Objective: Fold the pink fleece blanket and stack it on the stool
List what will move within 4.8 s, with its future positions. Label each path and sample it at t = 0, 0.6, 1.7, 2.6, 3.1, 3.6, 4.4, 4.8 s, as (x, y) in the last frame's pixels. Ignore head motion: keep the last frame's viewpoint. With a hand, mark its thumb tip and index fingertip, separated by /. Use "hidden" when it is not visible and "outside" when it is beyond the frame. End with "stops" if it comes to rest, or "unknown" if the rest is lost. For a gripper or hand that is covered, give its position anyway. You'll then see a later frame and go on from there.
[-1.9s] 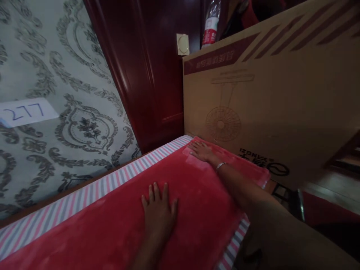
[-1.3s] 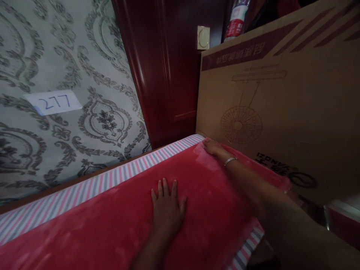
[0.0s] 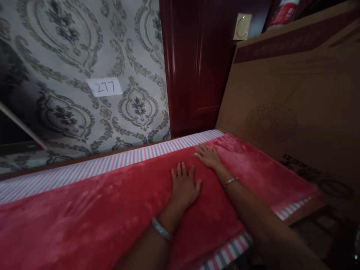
left hand: (201, 181)/(193, 167) (159, 172)/(155, 163) (160, 171)/(157, 162) (153, 184)/(151, 171) (141, 193)/(144, 181) (140, 194)/(144, 182) (139, 193)/(143, 181) (138, 191)/(142, 180)
right hand: (194, 154)/(195, 147) (199, 150)/(201, 145) (204, 176)/(202, 175) (192, 200)/(190, 183) (200, 199)/(196, 187) (159, 228)/(158, 230) (179, 209)/(183, 188) (214, 206)/(218, 189)

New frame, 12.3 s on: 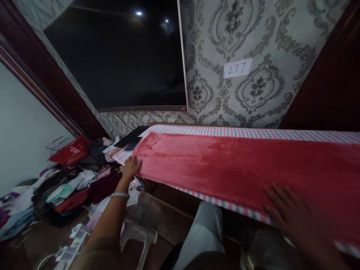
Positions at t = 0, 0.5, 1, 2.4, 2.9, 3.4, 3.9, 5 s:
pink fleece blanket: (242, 167) (242, 167) (242, 168) (256, 171) (260, 173) (253, 174) (260, 176) (257, 175)
right hand: (268, 208)/(262, 188) (273, 214)/(258, 192) (264, 206)/(260, 189) (216, 144)/(218, 145) (218, 145)/(219, 147) (212, 134)/(212, 136) unknown

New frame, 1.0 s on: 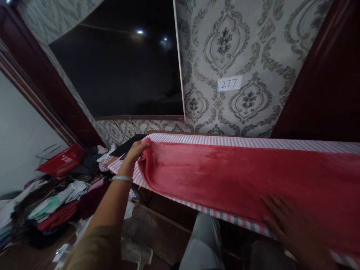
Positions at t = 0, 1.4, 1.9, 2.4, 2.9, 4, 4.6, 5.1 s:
pink fleece blanket: (239, 178) (253, 181) (257, 183) (250, 184) (257, 186) (254, 185) (245, 180) (234, 180)
left hand: (150, 144)/(149, 146) (213, 201)/(210, 187) (217, 203)/(221, 200) (212, 198)/(219, 196) (222, 200)/(228, 200) (170, 183)/(172, 170) (169, 198)/(173, 178) (165, 189)/(164, 182)
right hand: (264, 218)/(258, 199) (213, 154)/(215, 154) (215, 155)/(216, 156) (209, 144)/(209, 146) unknown

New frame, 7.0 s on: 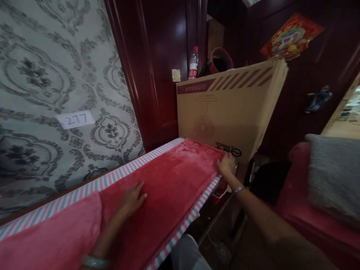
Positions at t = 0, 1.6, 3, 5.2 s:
pink fleece blanket: (143, 206) hidden (127, 229) (122, 232)
left hand: (142, 194)/(142, 183) (148, 196)/(148, 186) (146, 168)/(137, 164) (138, 180)/(134, 171)

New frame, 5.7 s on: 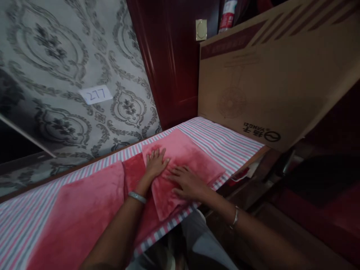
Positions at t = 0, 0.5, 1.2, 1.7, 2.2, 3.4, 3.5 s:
left hand: (167, 158)/(163, 149) (170, 161)/(165, 152) (178, 179)/(171, 164) (169, 173)/(164, 162) unknown
right hand: (171, 189)/(166, 177) (189, 172)/(188, 159) (179, 151)/(179, 144) (179, 151)/(180, 144) (179, 152)/(179, 144) (173, 138)/(174, 132) (172, 139)/(172, 133)

